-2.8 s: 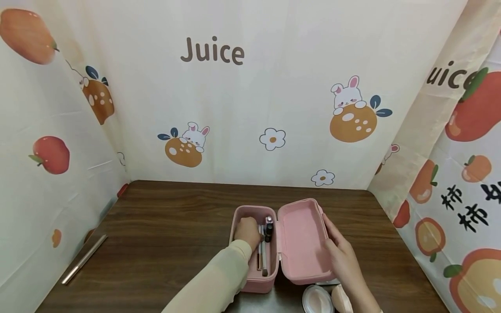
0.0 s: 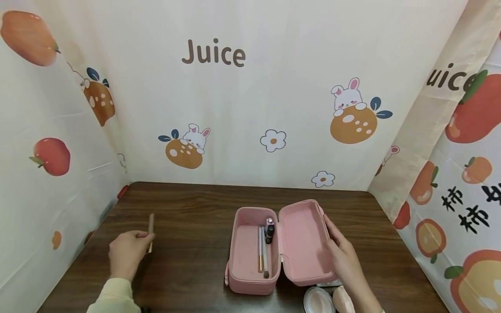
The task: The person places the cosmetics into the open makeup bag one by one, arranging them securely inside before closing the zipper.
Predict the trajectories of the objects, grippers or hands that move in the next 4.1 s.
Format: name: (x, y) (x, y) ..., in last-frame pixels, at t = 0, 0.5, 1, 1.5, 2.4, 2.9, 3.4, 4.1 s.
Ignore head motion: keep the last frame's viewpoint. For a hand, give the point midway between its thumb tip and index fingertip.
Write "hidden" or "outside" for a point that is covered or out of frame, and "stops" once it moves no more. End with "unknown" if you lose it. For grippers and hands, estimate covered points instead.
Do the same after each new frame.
long gold cosmetic pencil: (150, 233) (209, 215) (254, 231) (256, 246) (264, 250) (266, 249) (266, 249) (248, 253)
left hand: (148, 237) (209, 220) (255, 238) (258, 241) (263, 246) (264, 247) (261, 242) (241, 212)

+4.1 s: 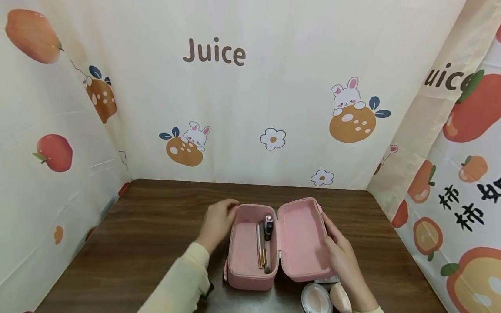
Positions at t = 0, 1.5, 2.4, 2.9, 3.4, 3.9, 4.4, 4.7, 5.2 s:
pink makeup bag: (278, 243) (270, 241) (259, 239) (259, 238) (258, 239) (258, 240) (258, 240) (258, 239) (250, 241)
left hand: (240, 209) (222, 222) (216, 259) (212, 236) (233, 198) (233, 199) (232, 199) (226, 204) (210, 225)
right hand: (324, 224) (308, 205) (278, 190) (275, 189) (275, 189) (294, 197) (289, 261) (295, 253) (293, 235)

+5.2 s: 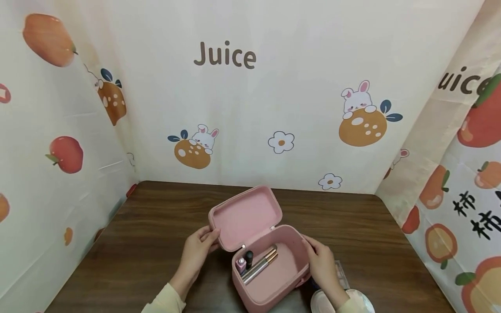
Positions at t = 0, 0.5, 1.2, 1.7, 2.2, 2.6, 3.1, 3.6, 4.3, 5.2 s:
pink makeup bag: (258, 245) (253, 249) (253, 249) (252, 247) (254, 247) (254, 246) (249, 247) (247, 248) stops
left hand: (218, 229) (217, 258) (216, 262) (216, 263) (203, 212) (230, 192) (220, 197) (213, 205) stops
right hand: (302, 239) (291, 223) (270, 243) (228, 278) (230, 276) (229, 276) (230, 284) (232, 291) (231, 291) (314, 278)

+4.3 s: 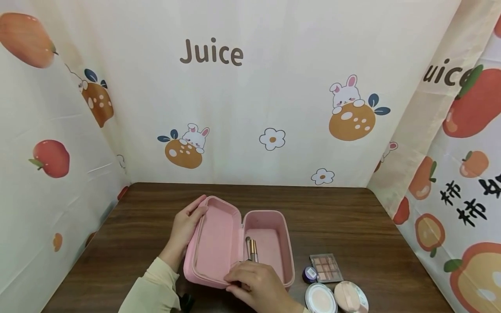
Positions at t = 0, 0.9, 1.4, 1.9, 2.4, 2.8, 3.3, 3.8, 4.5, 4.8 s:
small purple jar: (310, 275) (310, 274) (310, 273) (306, 245) (264, 223) (259, 231) (258, 233) stops
right hand: (224, 289) (308, 272) (306, 275) (300, 248) (260, 228) (255, 236) (259, 240) (261, 240) (293, 215) (325, 253)

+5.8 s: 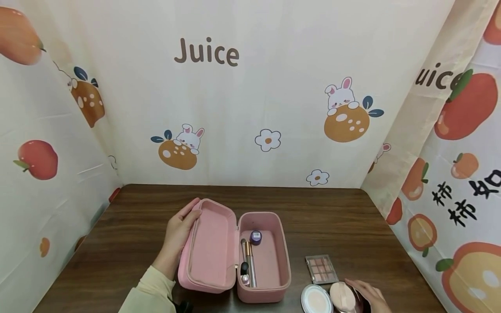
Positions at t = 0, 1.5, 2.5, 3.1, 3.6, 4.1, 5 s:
round beige powder puff: (342, 296) (340, 297) (280, 242) (258, 252) (261, 254) (260, 256) (262, 258)
right hand: (346, 298) (341, 298) (279, 246) (258, 257) (260, 256) (263, 249) (283, 233)

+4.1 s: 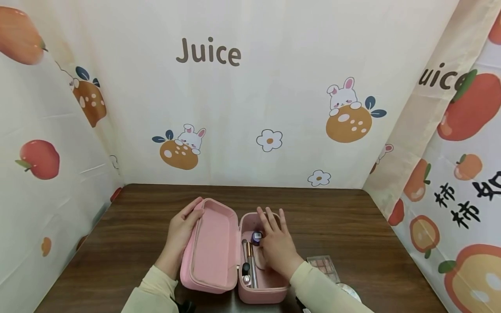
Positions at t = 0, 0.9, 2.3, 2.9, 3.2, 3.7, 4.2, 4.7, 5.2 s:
round clear-lidded powder compact: (313, 303) (313, 303) (311, 299) (299, 263) (275, 249) (262, 252) (263, 255) stops
right hand: (264, 249) (284, 234) (306, 299) (294, 270) (270, 256) (260, 257) (262, 256) (264, 255) (270, 250)

